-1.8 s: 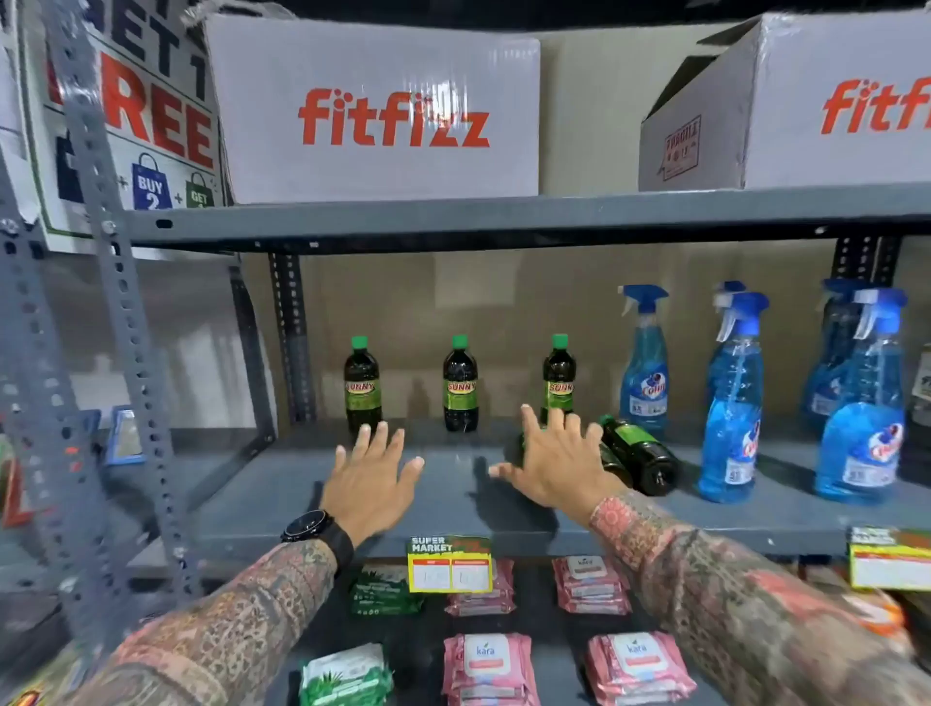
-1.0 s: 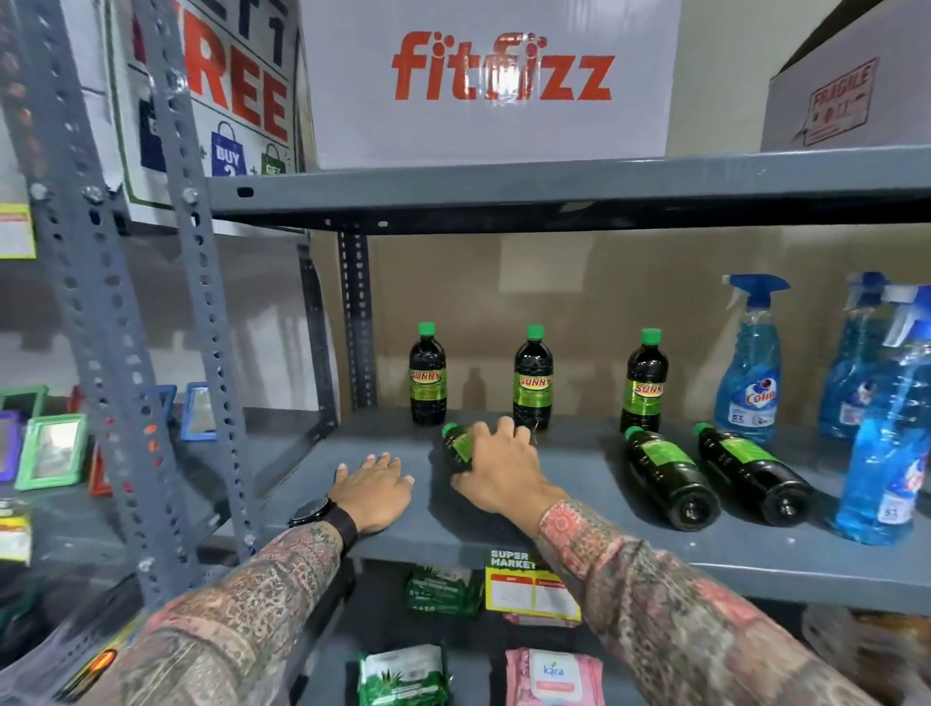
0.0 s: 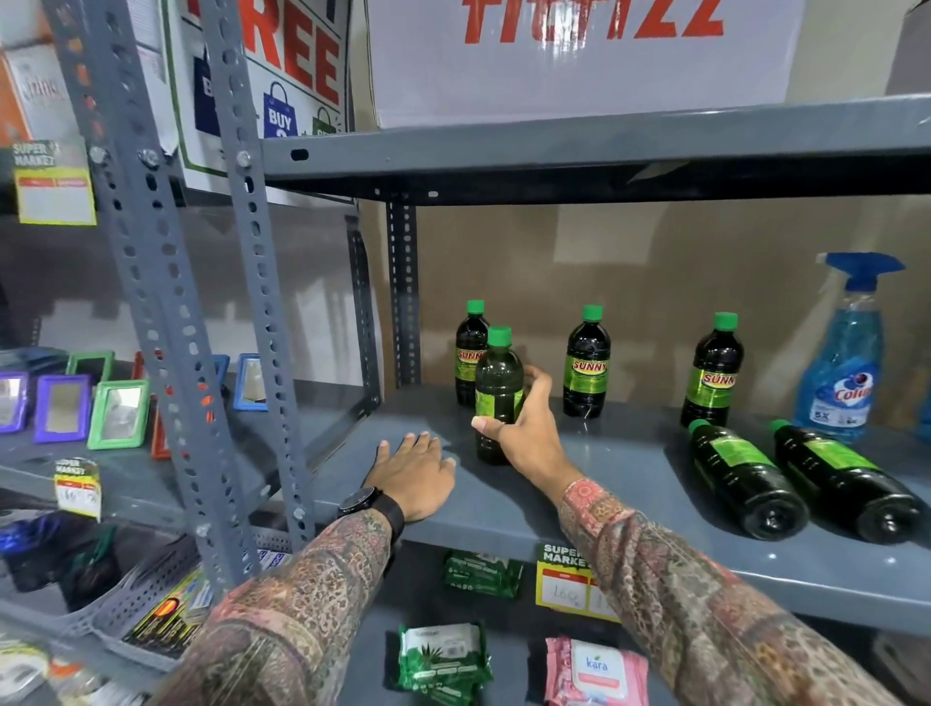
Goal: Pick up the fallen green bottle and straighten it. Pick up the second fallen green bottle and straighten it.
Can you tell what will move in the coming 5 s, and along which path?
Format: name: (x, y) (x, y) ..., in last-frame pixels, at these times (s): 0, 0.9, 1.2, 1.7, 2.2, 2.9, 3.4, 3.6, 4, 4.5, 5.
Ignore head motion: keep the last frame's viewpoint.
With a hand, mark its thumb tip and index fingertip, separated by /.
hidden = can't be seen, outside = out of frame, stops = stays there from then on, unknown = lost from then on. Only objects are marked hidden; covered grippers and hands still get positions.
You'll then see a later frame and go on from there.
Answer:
dark green Sunny bottle: (499, 399) (488, 397) (484, 396) stops
dark green Sunny bottle: (745, 479) (745, 479) (745, 479) (745, 479) (745, 479) (739, 467) (619, 407) (614, 402) (608, 404) stops
left hand: (448, 457)/(433, 433) (447, 457)/(433, 435) (447, 458)/(433, 434) (447, 458)/(432, 434) (449, 461)/(433, 448) (557, 478)/(534, 449) stops
right hand: (476, 426)/(520, 374) (473, 432)/(507, 391) (470, 431)/(504, 395) (462, 435)/(502, 400) (480, 437)/(503, 398) (711, 461)/(738, 438) (598, 421)/(629, 370) (593, 420)/(620, 375) (593, 430)/(627, 395) (589, 432)/(625, 394) (577, 437)/(621, 402)

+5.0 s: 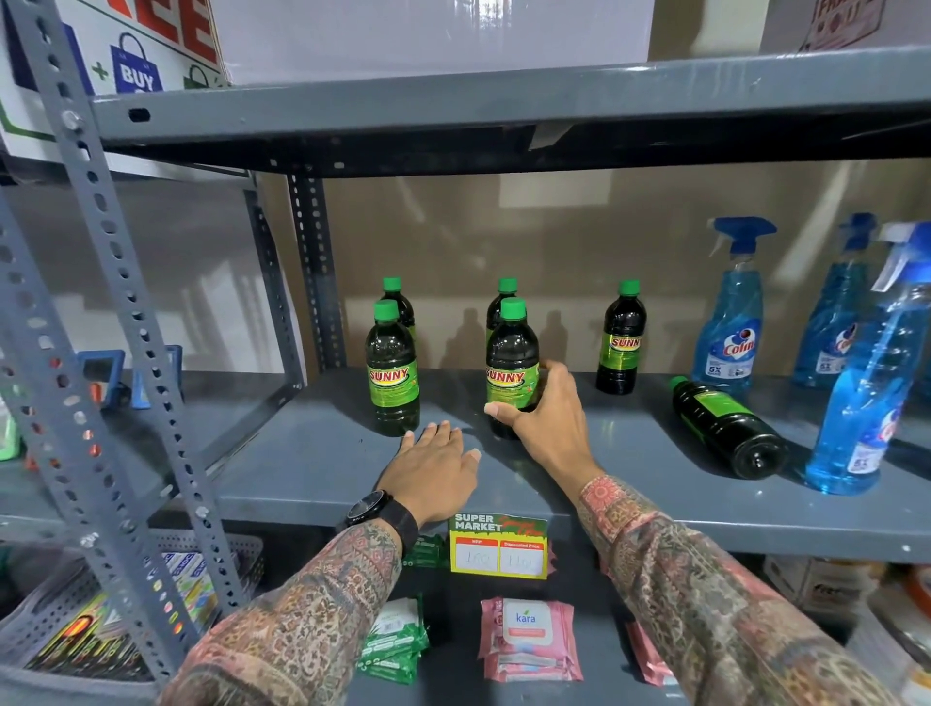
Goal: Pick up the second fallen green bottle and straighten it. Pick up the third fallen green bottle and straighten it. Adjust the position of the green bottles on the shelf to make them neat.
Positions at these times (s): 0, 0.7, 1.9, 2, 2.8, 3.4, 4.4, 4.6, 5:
dark green Sunny bottle: (729, 426) (729, 426) (619, 374) (619, 372) (616, 372) stops
left hand: (472, 450)/(454, 424) (472, 450)/(455, 424) (469, 452)/(450, 426) (470, 451)/(451, 426) (474, 449)/(454, 423) (474, 449)/(454, 423) (383, 403)/(377, 365) (387, 402)/(387, 370) (384, 419)/(384, 381)
right hand: (490, 408)/(532, 370) (628, 407)/(656, 372) (593, 392)/(640, 362) (587, 396)/(642, 370) (583, 399)/(636, 371) (593, 402)/(624, 370) (391, 425)/(418, 370) (387, 424)/(412, 374) (384, 442)/(411, 387)

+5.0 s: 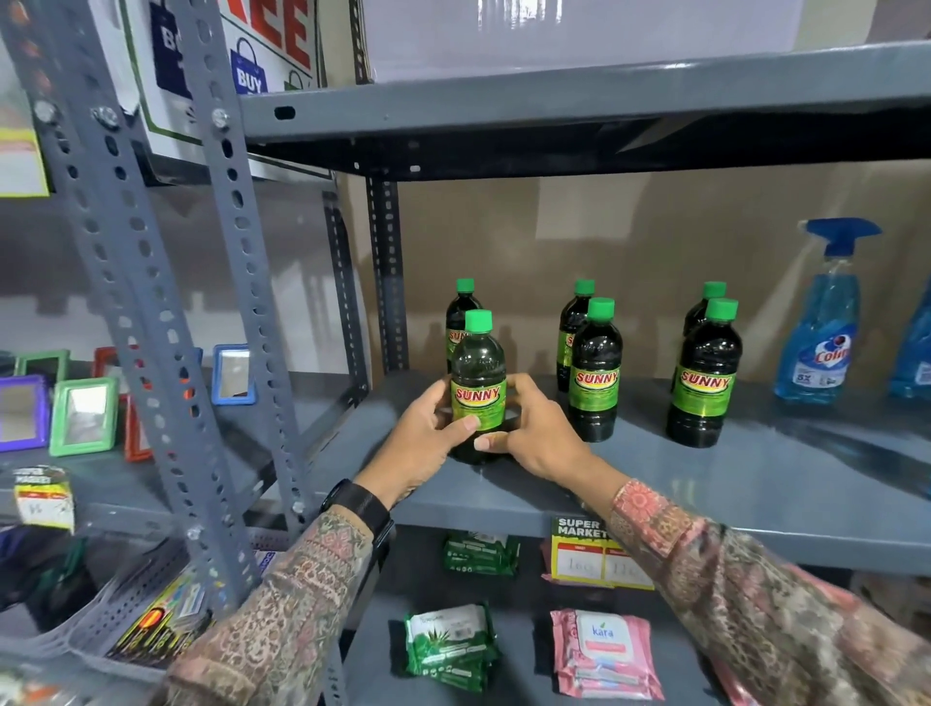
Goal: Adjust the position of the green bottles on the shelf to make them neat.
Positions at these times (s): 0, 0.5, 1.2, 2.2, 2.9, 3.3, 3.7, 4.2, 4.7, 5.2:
dark green Sunny bottle: (479, 390) (478, 393) (478, 393) (478, 393) (478, 393) (478, 393) (478, 393) (478, 393) (448, 387) (447, 389)
dark green Sunny bottle: (595, 374) (595, 374) (598, 376) (610, 393) stops
dark green Sunny bottle: (706, 377) (706, 377) (706, 377) (706, 377) (719, 382) (737, 400) (745, 400) stops
left hand: (477, 420)/(476, 381) (460, 431)/(454, 401) (601, 402)/(598, 360) (707, 421)/(692, 385) (727, 412)/(709, 375) (742, 430)/(706, 385) (699, 435)/(681, 382) (469, 413)/(438, 367) (442, 401)/(449, 372) (423, 398)/(422, 374)
right hand: (474, 444)/(496, 389) (530, 461)/(542, 407) (595, 429)/(611, 377) (733, 435)/(754, 393) (722, 436)/(722, 385) (749, 457)/(744, 401) (754, 454)/(782, 432) (483, 443)/(502, 385) (451, 416)/(469, 383) (461, 409)/(476, 372)

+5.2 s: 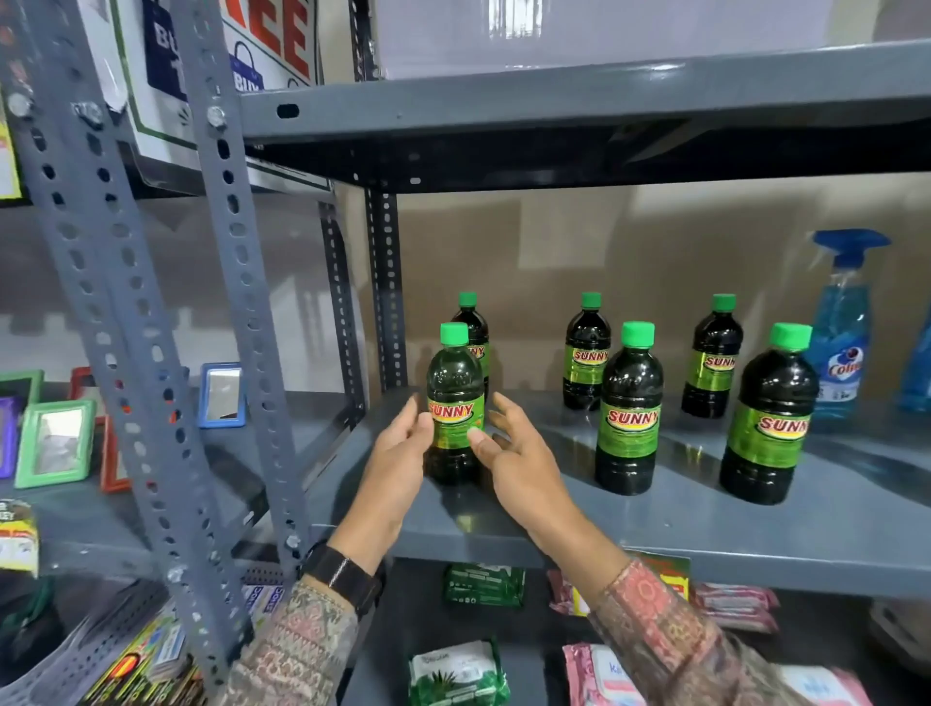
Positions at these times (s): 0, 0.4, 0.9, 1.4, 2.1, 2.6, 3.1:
dark green Sunny bottle: (771, 418) (771, 418) (771, 418) (771, 418) (777, 416) (809, 409) (818, 414)
left hand: (431, 418)/(428, 392) (566, 432)/(569, 402) (602, 417)/(582, 397) (602, 420)/(621, 408) (759, 410)/(796, 417) (791, 396)/(851, 412) (834, 420)/(848, 420)
right hand: (472, 429)/(486, 389) (676, 434)/(696, 397) (626, 443)/(644, 419) (629, 429)/(631, 397) (792, 431)/(796, 402) (853, 401)/(808, 386) (860, 417)/(830, 398)

